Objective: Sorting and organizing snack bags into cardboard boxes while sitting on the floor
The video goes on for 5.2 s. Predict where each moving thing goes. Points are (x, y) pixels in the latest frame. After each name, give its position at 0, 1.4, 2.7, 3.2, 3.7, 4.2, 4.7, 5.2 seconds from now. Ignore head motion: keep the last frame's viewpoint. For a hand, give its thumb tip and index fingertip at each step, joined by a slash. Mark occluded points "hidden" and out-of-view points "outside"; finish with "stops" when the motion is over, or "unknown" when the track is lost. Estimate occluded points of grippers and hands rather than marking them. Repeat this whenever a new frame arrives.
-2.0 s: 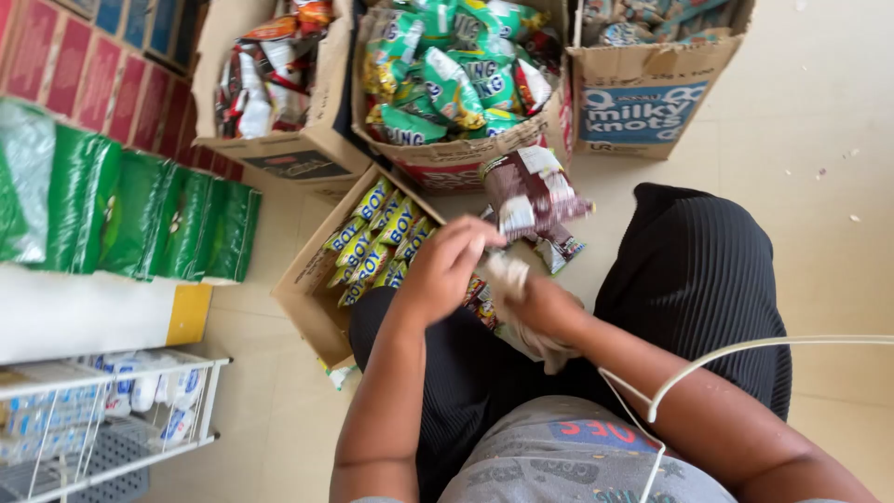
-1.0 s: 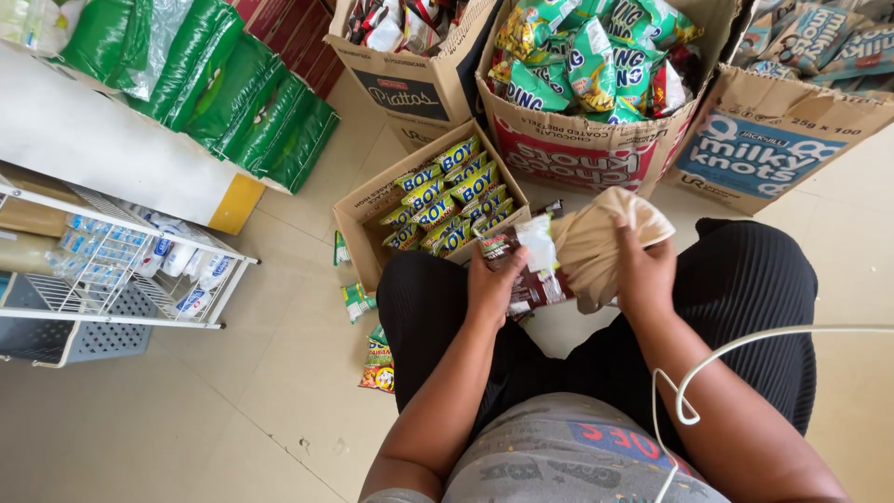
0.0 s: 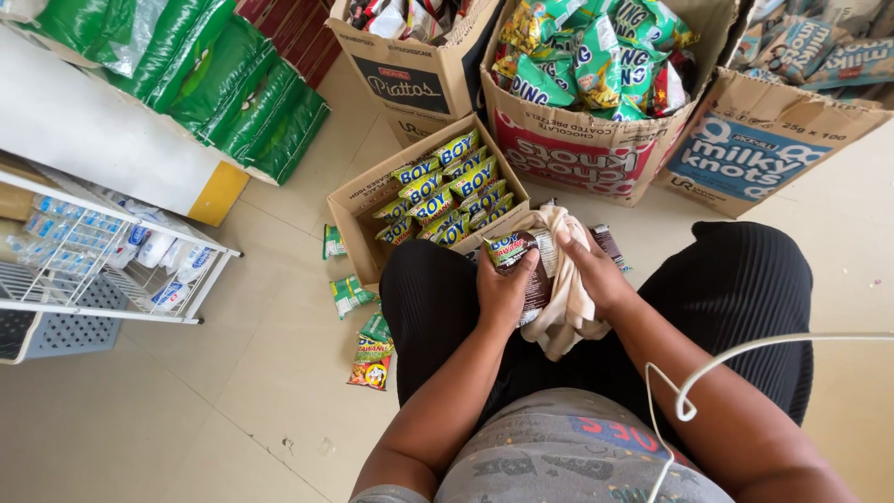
beige cloth: (564, 286) (564, 241) (550, 290) (556, 289) (542, 300) (537, 308) (519, 295) (511, 294)
green and brown Boy Bawang snack bag: (517, 272) (492, 229) (510, 241) (494, 282) (347, 228) (370, 261) (382, 251) (388, 253)
left hand: (546, 256)/(515, 242) (503, 225)/(495, 228) (500, 232)/(494, 230) (483, 282)/(475, 237) (337, 242)/(326, 215) (380, 257)/(383, 258) (386, 255)/(382, 250) (398, 277)/(396, 278)
right hand: (564, 234)/(568, 216) (525, 289)/(543, 249) (565, 225)/(566, 236) (549, 260)/(561, 239) (535, 268)/(550, 256) (525, 279)/(532, 273) (505, 273)/(516, 267) (495, 272)/(509, 261)

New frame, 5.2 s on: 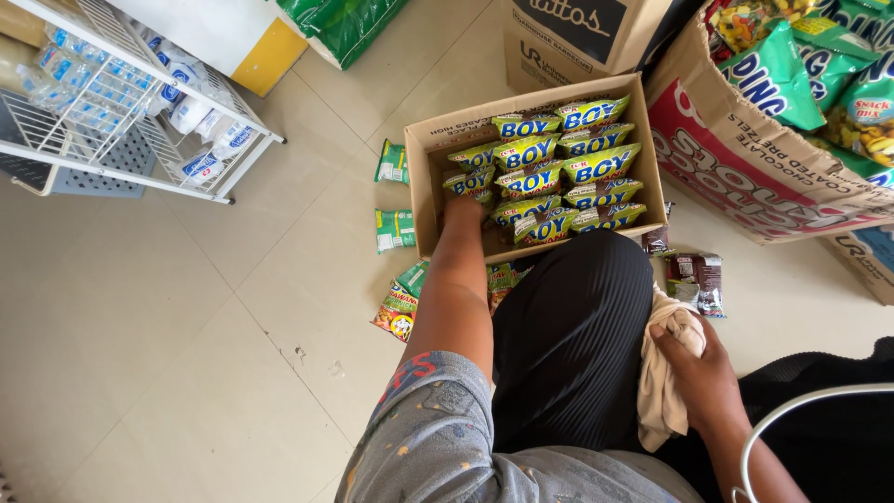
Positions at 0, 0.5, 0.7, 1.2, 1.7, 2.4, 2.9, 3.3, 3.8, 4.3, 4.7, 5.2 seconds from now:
beige cloth: (665, 366) (674, 359) (684, 358) (728, 390) outside outside outside outside (841, 318) outside outside outside
green and brown Boy Bawang snack bag: (469, 183) (470, 178) (481, 169) hidden hidden hidden hidden hidden hidden hidden hidden hidden
green and brown Boy Bawang snack bag: (657, 235) (657, 235) (657, 235) (657, 235) (657, 235) (657, 235) (698, 235) (808, 229) (893, 237) outside (835, 216) outside
left hand: (473, 217)/(469, 214) (477, 202)/(475, 187) (473, 177)/(462, 169) (717, 47)/(728, 39) (745, 223)/(744, 226) (677, 261)/(675, 252) (686, 255)/(675, 236) (806, 224)/(790, 204) (866, 233)/(827, 201) (872, 255)/(849, 220) (844, 189)/(791, 158) outside
right hand: (656, 334)/(671, 314) (664, 327)/(678, 309) (662, 319)/(691, 300) (720, 373)/(719, 351) outside outside outside outside outside outside outside (817, 309)/(836, 259)

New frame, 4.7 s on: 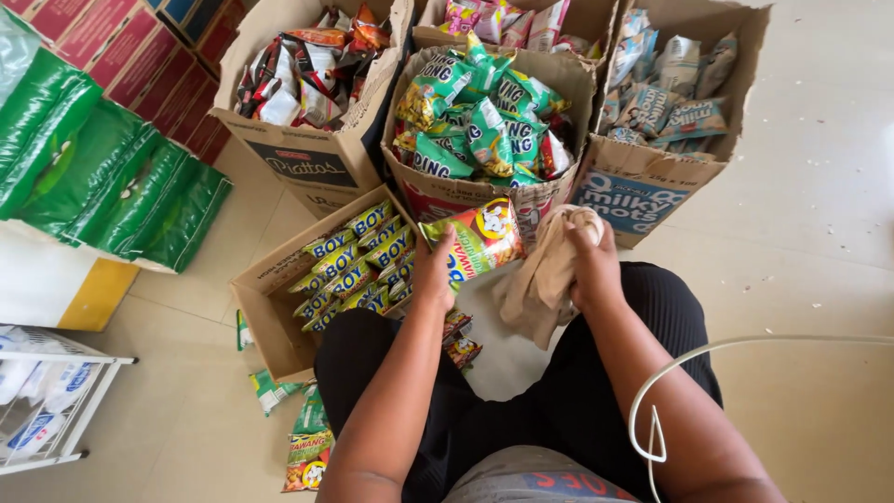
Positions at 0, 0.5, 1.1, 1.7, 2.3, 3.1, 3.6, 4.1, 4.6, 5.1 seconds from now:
beige cloth: (548, 275) (505, 262) (504, 261) (529, 284) (534, 279) (530, 235) (542, 245) (599, 231) (540, 281) (532, 302)
green and brown Boy Bawang snack bag: (475, 240) (505, 230) (499, 223) (482, 253) (472, 241) (486, 265) (487, 254) (486, 266) (502, 246) (342, 237)
left hand: (452, 226)/(439, 222) (485, 251)/(480, 229) (480, 265)/(482, 235) (462, 243)/(461, 228) (473, 255)/(448, 227) (485, 272)/(491, 251) (489, 267)/(471, 247) (475, 263)/(460, 238) (495, 258)/(486, 241) (346, 257)/(313, 228)
right hand: (572, 221)/(585, 215) (480, 292)/(474, 261) (474, 304)/(469, 262) (523, 257)/(528, 220) (520, 234)/(540, 226) (512, 282)/(506, 219) (529, 253)/(541, 199) (629, 230)/(644, 228) (528, 256)/(534, 243) (512, 276)/(535, 264)

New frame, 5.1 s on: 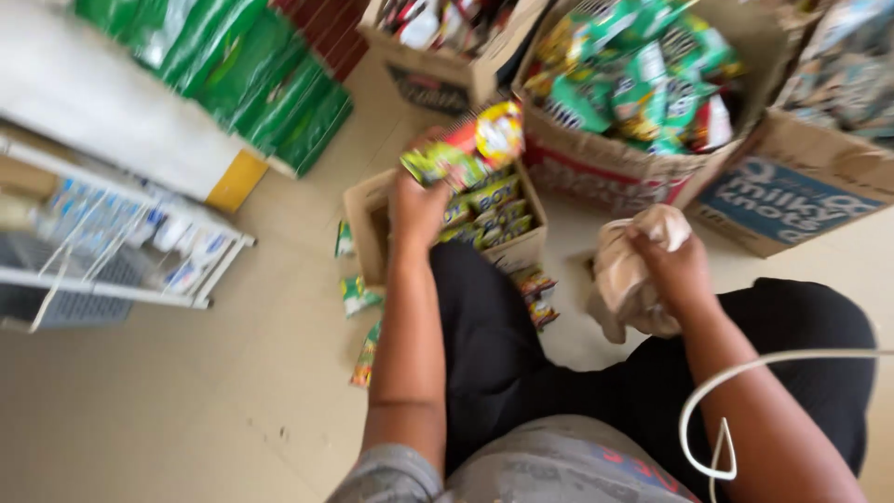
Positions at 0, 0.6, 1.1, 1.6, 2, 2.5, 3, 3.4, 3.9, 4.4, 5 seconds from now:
beige cloth: (634, 268) (589, 284) (571, 275) (635, 234) (763, 228) (822, 248) (810, 241) (789, 249) (788, 242) (782, 233) (751, 231)
green and brown Boy Bawang snack bag: (465, 148) (400, 249) (415, 258) (410, 228) hidden hidden hidden hidden hidden hidden hidden
green and brown Boy Bawang snack bag: (597, 278) (597, 278) (597, 278) (597, 278) (597, 278) (597, 278) (597, 278) (597, 278) (601, 269) (587, 291) (582, 299)
left hand: (461, 171)/(438, 135) (387, 255)/(396, 242) (408, 264)/(410, 248) (397, 192)/(401, 190) (546, 97)/(544, 100) (594, 300)/(587, 299) (591, 317)/(589, 313) (596, 300)/(593, 297) (601, 273)/(619, 261) (590, 276)/(591, 273) (597, 294)/(576, 292)
right hand: (621, 236)/(650, 231) (583, 263)/(601, 254) (564, 263)/(586, 244) (653, 214)/(679, 206) (795, 215)/(809, 208) (853, 234)/(886, 236) (833, 234)/(862, 236) (817, 245)/(843, 244) (805, 239)/(837, 238) (797, 229)/(827, 226) (765, 216)/(785, 217)

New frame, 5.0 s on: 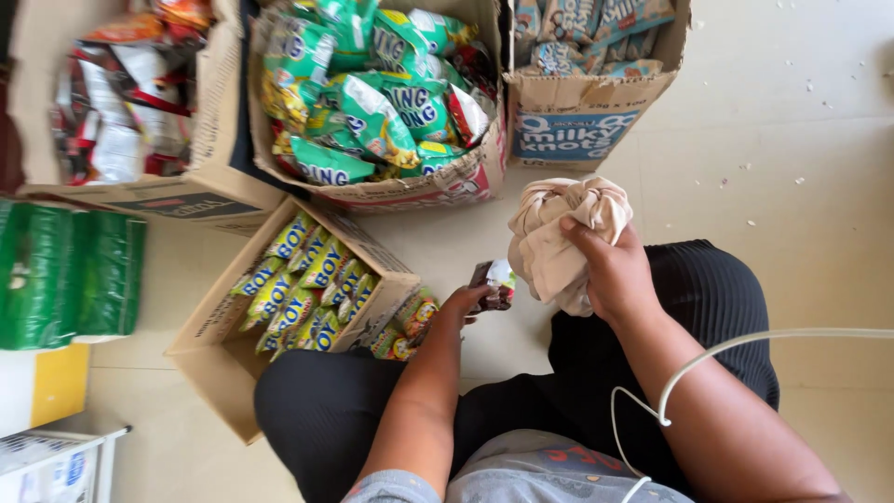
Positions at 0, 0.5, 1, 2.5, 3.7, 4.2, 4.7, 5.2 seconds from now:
beige cloth: (562, 238) (525, 293) (509, 323) (475, 278) (481, 311) (490, 282) (498, 339) (498, 307)
green and brown Boy Bawang snack bag: (493, 285) (472, 221) (447, 280) (406, 235) (430, 267) (457, 288) (447, 265) (290, 320)
left hand: (497, 289)/(482, 290) (497, 280)/(455, 228) (462, 322)/(440, 285) (412, 273)/(412, 265) (415, 278)/(421, 267) (445, 294)/(448, 270) (398, 297)/(388, 278) (259, 389)/(230, 372)
right hand: (563, 222)/(581, 207) (502, 249)/(506, 230) (464, 301)/(498, 275) (454, 311)/(462, 269) (490, 294)/(493, 295) (486, 288)/(486, 243) (475, 320)/(471, 278) (532, 274)/(532, 244)

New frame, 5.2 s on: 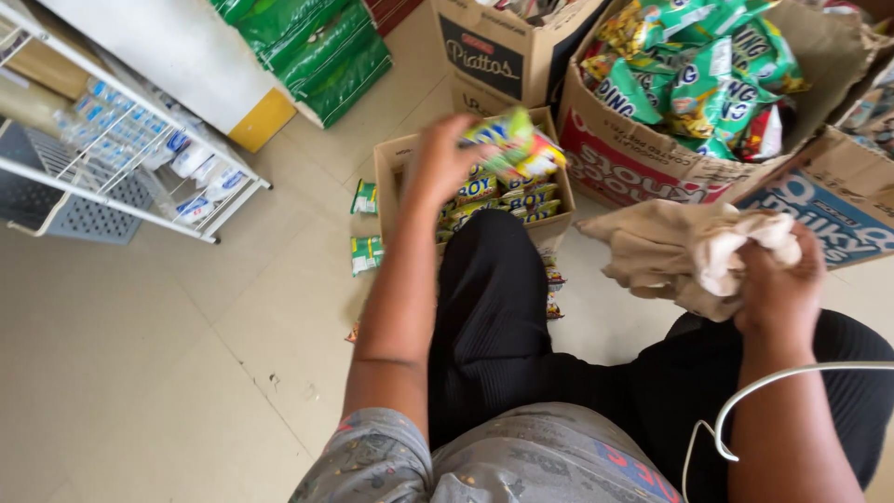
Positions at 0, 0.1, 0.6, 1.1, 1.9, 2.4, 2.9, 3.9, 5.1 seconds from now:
beige cloth: (684, 254) (680, 264) (662, 284) (670, 296) (637, 272) (633, 265) (631, 262) (616, 251) (641, 274)
green and brown Boy Bawang snack bag: (514, 145) (444, 139) (427, 205) stops
colorful brown-edged snack bag: hidden (435, 298) (435, 298) (435, 298) (435, 298) (435, 298) (435, 298) (435, 298) (402, 299)
left hand: (490, 154)/(481, 128) (422, 146)/(415, 121) (413, 202)/(415, 187) (414, 192)/(414, 186) (424, 256)/(425, 257) (436, 264)/(438, 261) (434, 253)/(418, 241) (431, 204)/(434, 221) (397, 292)/(382, 298)
right hand: (749, 245)/(774, 221) (746, 244)/(764, 230) (712, 258)/(730, 241) (711, 269)/(719, 245) (669, 255)/(680, 232) (659, 252)/(675, 231) (651, 256)/(668, 233) (637, 250)/(648, 225) (665, 259)/(681, 236)

